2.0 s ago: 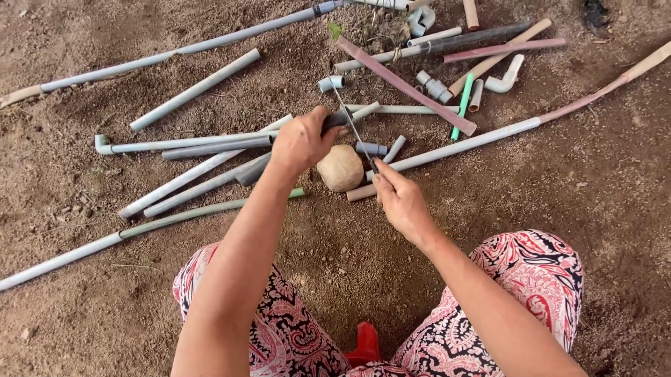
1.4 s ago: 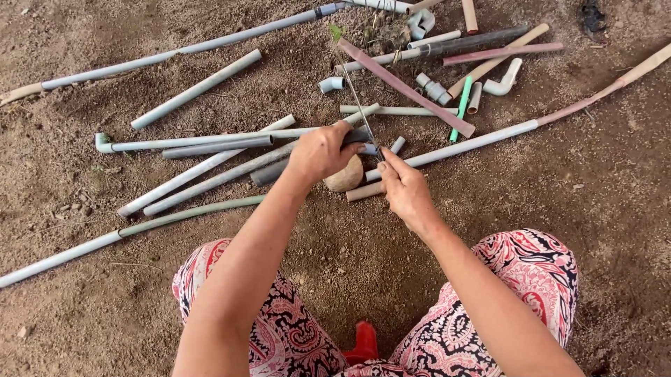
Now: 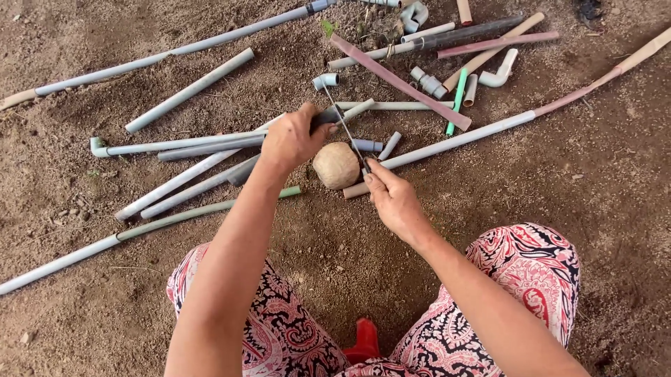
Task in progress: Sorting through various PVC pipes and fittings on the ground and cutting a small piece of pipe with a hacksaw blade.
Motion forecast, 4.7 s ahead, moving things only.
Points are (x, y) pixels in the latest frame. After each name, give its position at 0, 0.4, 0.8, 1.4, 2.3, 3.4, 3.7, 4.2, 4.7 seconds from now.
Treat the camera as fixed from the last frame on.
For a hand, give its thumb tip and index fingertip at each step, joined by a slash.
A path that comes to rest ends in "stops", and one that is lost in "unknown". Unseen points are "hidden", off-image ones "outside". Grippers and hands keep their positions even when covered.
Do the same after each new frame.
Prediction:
dark gray PVC pipe: (284, 146) (287, 145) (288, 143) (297, 156) (291, 150) (284, 145) (301, 152) (288, 145) (284, 147)
thin blade with black handle: (348, 134) (352, 133) (352, 128) (357, 129) (355, 133) (348, 132) (359, 122) (353, 130) (349, 134)
left hand: (335, 136)/(322, 124) (337, 137)/(324, 125) (341, 132)/(327, 122) (346, 146)/(333, 134) (339, 139)/(329, 130) (334, 133)/(321, 127) (353, 146)/(338, 136) (340, 135)/(326, 127) (335, 134)/(322, 128)

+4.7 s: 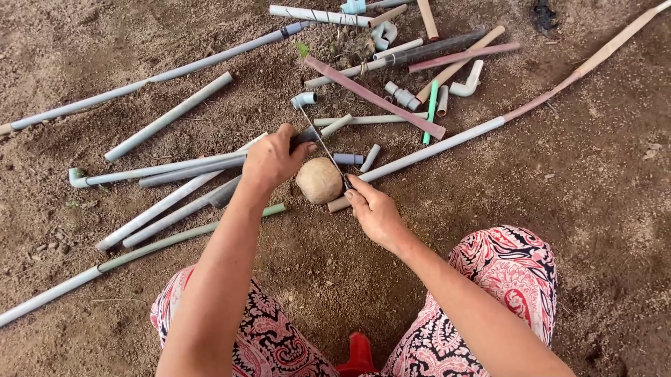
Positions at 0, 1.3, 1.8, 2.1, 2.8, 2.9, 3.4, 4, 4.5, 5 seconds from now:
dark gray PVC pipe: (264, 167) (262, 169) (274, 177) (267, 167) (283, 169) (267, 164) (267, 167) stops
thin blade with black handle: (326, 150) (325, 151) (335, 151) (329, 148) (336, 138) (326, 146) (326, 147) (351, 130) (331, 147) (329, 141)
left hand: (313, 150)/(301, 145) (315, 156)/(300, 147) (323, 165)/(310, 151) (318, 154)/(303, 141) (329, 157)/(315, 146) (317, 149)/(302, 139) (317, 150)/(303, 141) (325, 149)/(309, 142) (322, 142)/(305, 139) (324, 149)/(307, 147)
right hand: (351, 193)/(348, 178) (350, 194)/(344, 179) (348, 190)/(345, 173) (353, 191)/(348, 176) (354, 188)/(351, 172) (351, 193)/(348, 176) (352, 194)/(349, 179) (375, 175)/(368, 161) (363, 187)/(358, 176) (360, 185)/(354, 174)

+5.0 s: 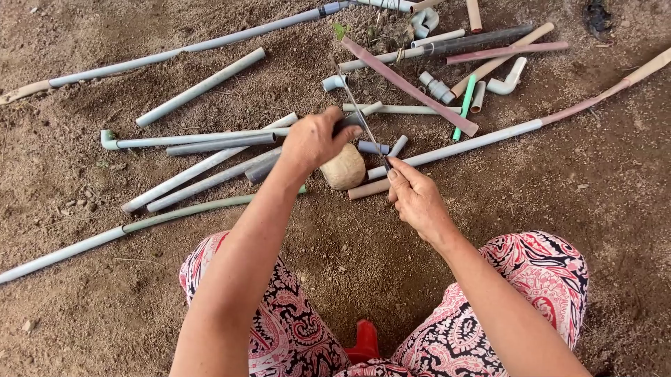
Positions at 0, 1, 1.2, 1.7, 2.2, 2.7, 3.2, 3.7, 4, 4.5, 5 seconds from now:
dark gray PVC pipe: (304, 148) (307, 150) (304, 152) (303, 149) (309, 153) (304, 155) (295, 148) (293, 145) (309, 153) (310, 153) (316, 155)
left hand: (359, 134)/(341, 130) (361, 138)/(348, 128) (364, 144)/(348, 136) (359, 142)/(343, 134) (362, 144)/(348, 135) (357, 146)/(344, 133) (351, 137)/(336, 127) (347, 131)/(337, 125) (361, 145)/(350, 133) (366, 152)/(354, 137) (373, 149)/(359, 137)
right hand: (393, 173)/(387, 162) (389, 178)/(384, 165) (389, 176)/(384, 164) (384, 177)/(379, 166) (384, 175)/(378, 163) (381, 180)/(378, 165) (381, 184)/(378, 168) (384, 185)/(380, 170) (387, 178)/(383, 163) stops

